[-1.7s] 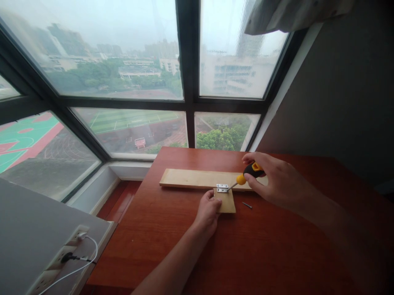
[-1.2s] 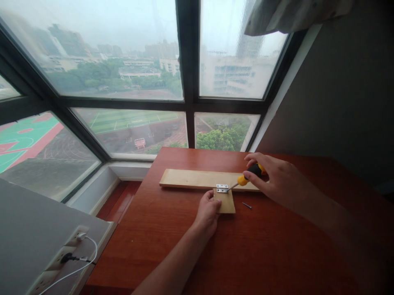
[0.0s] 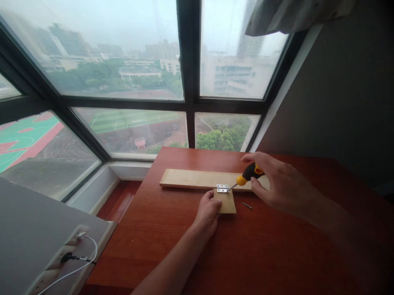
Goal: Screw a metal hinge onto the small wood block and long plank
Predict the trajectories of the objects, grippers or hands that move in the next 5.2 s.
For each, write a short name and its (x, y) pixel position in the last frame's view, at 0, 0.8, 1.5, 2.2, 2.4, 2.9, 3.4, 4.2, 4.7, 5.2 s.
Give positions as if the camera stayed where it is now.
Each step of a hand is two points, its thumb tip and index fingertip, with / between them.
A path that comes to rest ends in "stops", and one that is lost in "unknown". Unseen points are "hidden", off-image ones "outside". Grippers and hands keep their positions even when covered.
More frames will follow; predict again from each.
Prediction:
right hand: (250, 177)/(243, 160) (247, 174)/(241, 157) (248, 172)/(242, 160) (245, 170)/(244, 161) (251, 175)/(242, 159) (252, 177)/(243, 159) (246, 175)/(242, 156) (253, 176)/(243, 157) (249, 176)/(240, 158) (246, 170)/(243, 159)

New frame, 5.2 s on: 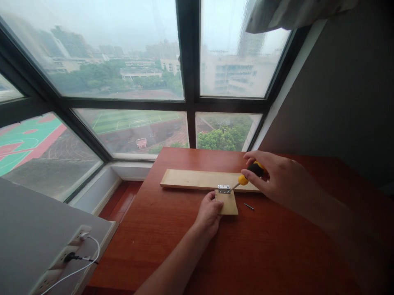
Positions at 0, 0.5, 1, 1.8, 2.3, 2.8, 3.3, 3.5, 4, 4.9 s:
right hand: (248, 171)/(244, 159) (248, 168)/(246, 156) (250, 167)/(245, 158) (250, 166)/(247, 157) (251, 165)/(246, 156) (248, 167)/(244, 158) (246, 165)/(243, 158) (257, 174)/(244, 151) (251, 172)/(243, 154) (249, 165)/(247, 153)

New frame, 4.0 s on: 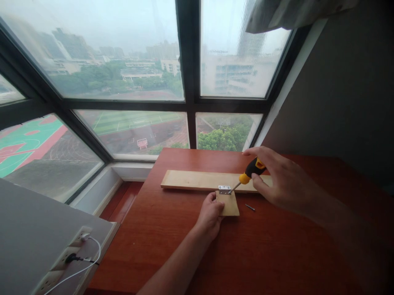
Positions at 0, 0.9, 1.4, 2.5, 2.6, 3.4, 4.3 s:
right hand: (252, 173)/(244, 155) (250, 166)/(248, 154) (250, 166)/(248, 158) (252, 171)/(245, 152) (247, 167)/(246, 155) (255, 171)/(245, 148) (254, 171)/(247, 149)

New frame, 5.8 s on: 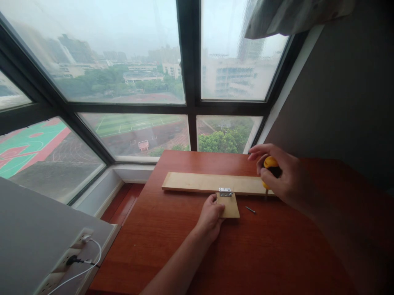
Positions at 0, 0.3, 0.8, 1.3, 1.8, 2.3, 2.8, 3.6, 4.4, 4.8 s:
yellow and black screwdriver: (269, 173) hidden hidden hidden hidden (237, 189) (250, 197) hidden hidden (288, 182)
small wood block: (229, 206) (229, 206) (229, 207) (229, 207) (229, 207) (229, 208) (229, 207) (225, 211) (227, 215) (227, 215)
metal screw: (230, 193) (230, 193) (232, 193) (232, 193) (232, 192) (230, 192) (242, 200) (248, 208) stops
left hand: (227, 208)/(223, 196) (228, 207)/(223, 195) (228, 208)/(223, 196) (228, 209)/(224, 196) (228, 208)/(224, 197) (228, 208)/(224, 196) (228, 209)/(224, 197) (224, 211)/(220, 196) (215, 207)/(219, 199) (221, 189)/(224, 178)
right hand: (259, 168)/(249, 156) (230, 189)/(238, 194) (235, 190)/(236, 195) (235, 189)/(235, 194) (232, 187)/(230, 191) (234, 190)/(230, 192) (247, 200)/(245, 202) (254, 206)/(254, 207) (271, 197)/(261, 180) (280, 166)/(272, 147)

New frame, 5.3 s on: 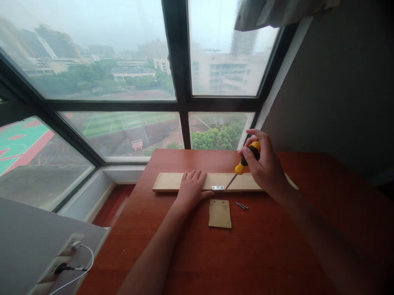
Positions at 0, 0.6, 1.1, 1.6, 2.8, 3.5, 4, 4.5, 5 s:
yellow and black screwdriver: (242, 165) (229, 164) (229, 165) (228, 165) (219, 169) (220, 167) stops
right hand: (246, 150)/(246, 133) (233, 150)/(231, 137) (232, 151)/(230, 138) (231, 151)/(229, 138) (217, 158)/(212, 146) (216, 156)/(219, 144) (216, 156)/(214, 150) (217, 154)/(218, 151) (219, 152)/(218, 149)

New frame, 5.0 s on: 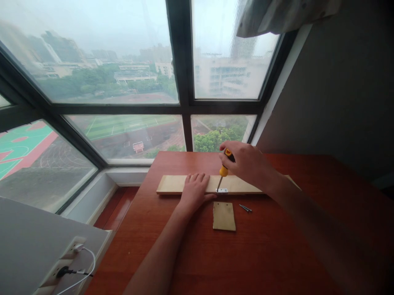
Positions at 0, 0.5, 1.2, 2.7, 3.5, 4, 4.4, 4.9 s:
yellow and black screwdriver: (224, 168) (223, 168) (223, 168) (222, 167) (223, 166) (223, 166) (224, 165) (236, 165)
right hand: (222, 155)/(221, 152) (224, 158)/(219, 151) (218, 154)/(220, 155) (222, 159)/(217, 149) (220, 153)/(222, 151) (221, 155)/(220, 151) (226, 158)/(221, 151) (240, 156)/(237, 149)

